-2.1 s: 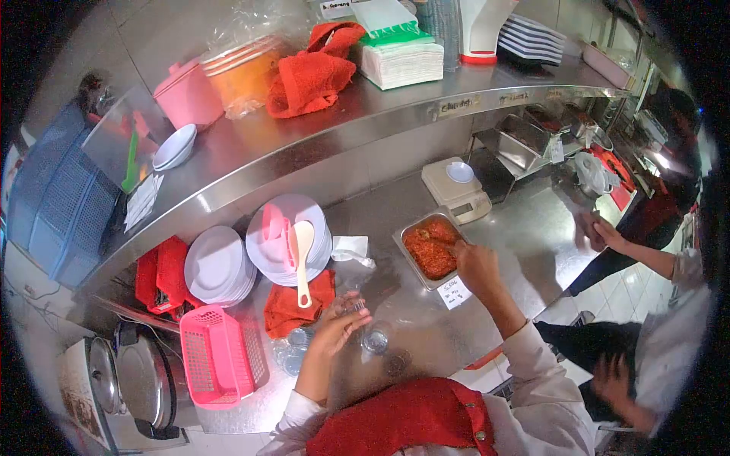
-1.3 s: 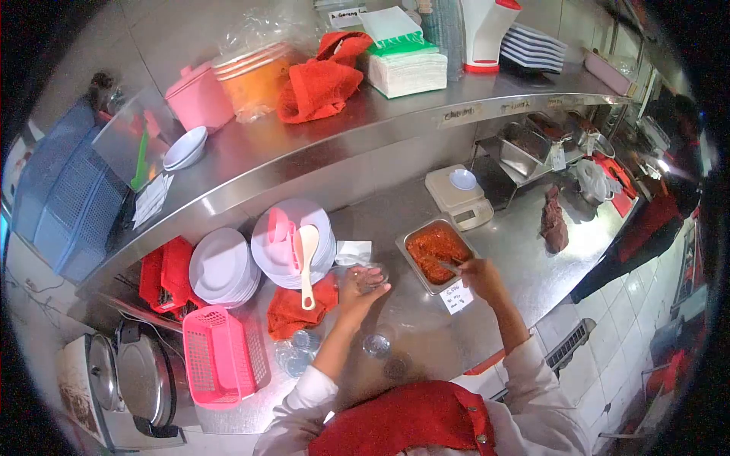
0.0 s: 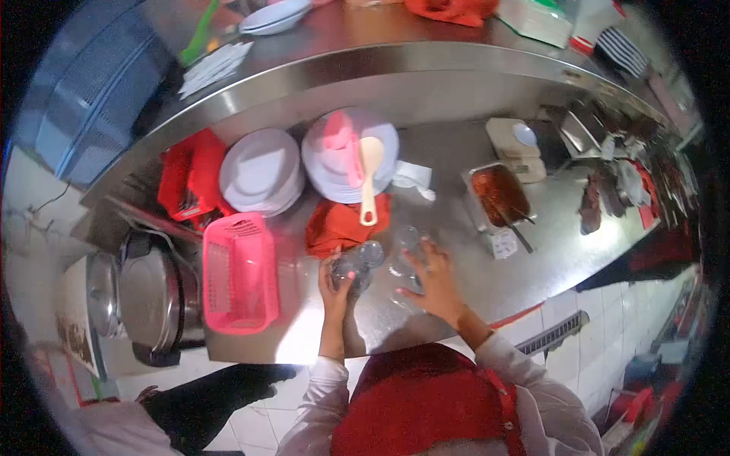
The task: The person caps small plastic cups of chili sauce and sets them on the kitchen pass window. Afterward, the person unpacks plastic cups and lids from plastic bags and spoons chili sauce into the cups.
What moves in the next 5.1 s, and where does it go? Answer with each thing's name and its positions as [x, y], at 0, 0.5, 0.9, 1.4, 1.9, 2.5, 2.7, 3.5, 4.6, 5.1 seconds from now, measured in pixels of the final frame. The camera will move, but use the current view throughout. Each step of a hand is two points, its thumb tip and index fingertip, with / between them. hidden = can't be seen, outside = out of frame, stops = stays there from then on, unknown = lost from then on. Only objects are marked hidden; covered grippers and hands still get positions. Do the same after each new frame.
steel pan of chili sauce: [500, 195] [500, 195] [503, 196] [533, 210] [553, 221] stops
long-handled metal sauce spoon: [514, 230] [514, 230] [514, 230] [514, 230] [586, 245] [591, 236] [598, 231] [615, 230] [588, 231] [615, 223]
small clear plastic cup: [341, 271] [381, 266] [411, 262] [446, 248] [498, 239] [539, 228] [543, 226] [561, 213] [543, 211] [556, 206]
stack of clear plastic cups: [365, 256] [456, 229] stops
left hand: [353, 273]/[337, 255] [393, 261]/[373, 253] [421, 253]/[400, 248] [458, 247]/[439, 237] [507, 238]/[489, 227] [544, 238]/[533, 220] [552, 232]/[540, 212] [566, 223]/[552, 205] [549, 220]/[535, 201] [562, 217]/[547, 198]
right hand: [404, 286]/[412, 250] [550, 223]/[546, 219] [530, 202]/[524, 200] [559, 217]/[554, 215] [586, 253]/[589, 249] [587, 249]/[581, 249] [597, 250]/[590, 249] [614, 252]/[612, 238] [586, 238]/[580, 237] [613, 241]/[610, 233]

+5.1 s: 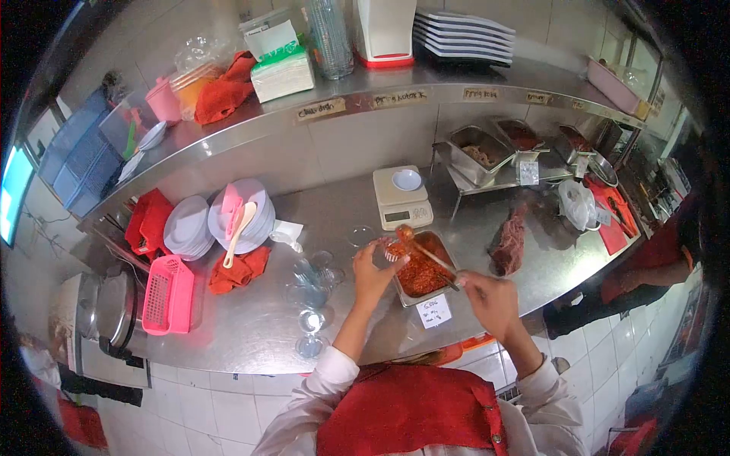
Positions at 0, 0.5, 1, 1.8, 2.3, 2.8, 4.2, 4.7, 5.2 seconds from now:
long-handled metal sauce spoon: [433, 258] [437, 252] [443, 250] [433, 282] [442, 275] [441, 276] [446, 255] [436, 254] [449, 239]
small clear plastic cup: [394, 249] [395, 246] [364, 249] [366, 282] stops
small clear plastic cup: hidden hidden hidden hidden [302, 264] [300, 263] [399, 247] [400, 244] [398, 240]
left hand: [405, 260]/[385, 241] [406, 258]/[388, 239] [380, 258]/[360, 243] [346, 296]/[327, 281] [339, 278]/[312, 271] [327, 274]/[319, 266] [412, 251]/[394, 233] [417, 249]/[397, 235] [408, 247]/[390, 231]
right hand: [466, 282]/[463, 272] [468, 272]/[459, 269] [474, 268]/[463, 273] [446, 289]/[445, 289] [461, 286]/[451, 289] [464, 289]/[454, 290] [469, 275]/[466, 272] [469, 281]/[465, 269] [486, 263]/[473, 267]

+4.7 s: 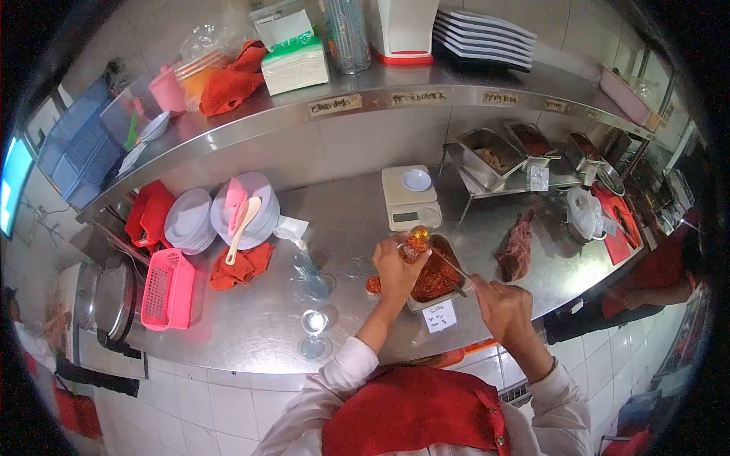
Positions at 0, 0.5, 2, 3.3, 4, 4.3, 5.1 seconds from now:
long-handled metal sauce spoon: [449, 262] [462, 247] [453, 259] [433, 286] [442, 282] [453, 283] [453, 283]
small clear plastic cup: [409, 247] [408, 244] [406, 249] [348, 243] stops
small clear plastic cup: hidden hidden hidden [300, 256] [278, 256] [241, 264] [248, 286]
small white sauce dish: [416, 180] [416, 180] [416, 180] [416, 180] [416, 180] [416, 180] [426, 195]
left hand: [427, 253]/[407, 238] [418, 251]/[400, 234] [421, 253]/[395, 238] [307, 266]/[296, 250] [286, 269]/[277, 246] [260, 276]/[244, 255] [267, 301]/[244, 285]
right hand: [480, 291]/[477, 278] [497, 272]/[484, 276] [477, 277]/[473, 272] [445, 295]/[442, 297] [435, 289]/[446, 282] [347, 276]/[354, 270] [425, 214]/[424, 181]

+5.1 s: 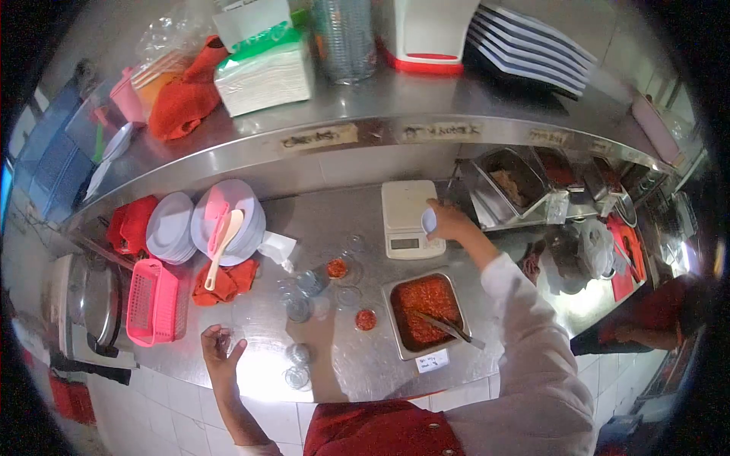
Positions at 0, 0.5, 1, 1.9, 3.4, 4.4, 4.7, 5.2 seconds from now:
long-handled metal sauce spoon: [451, 329] [451, 329] [451, 329] [451, 329] [448, 332] [429, 327] [433, 327] [447, 333]
small clear plastic cup: [222, 343] [251, 338] [272, 311] [420, 200] [417, 202] [327, 298] [327, 307] [350, 310]
small white sauce dish: [430, 220] [464, 258] [472, 264] stops
left hand: [246, 345]/[221, 327] [267, 333]/[246, 314] [293, 305]/[269, 286] [383, 220]/[341, 197] [410, 225]/[399, 183] [344, 298]/[340, 286] [341, 310]/[341, 286] [359, 319]/[361, 293]
right hand: [427, 243]/[430, 202] [463, 276]/[467, 233] [459, 248]/[450, 234] [457, 257]/[444, 247] [464, 349]/[484, 339] [438, 339]/[446, 336] [437, 337]/[445, 335] [454, 351]/[461, 350]

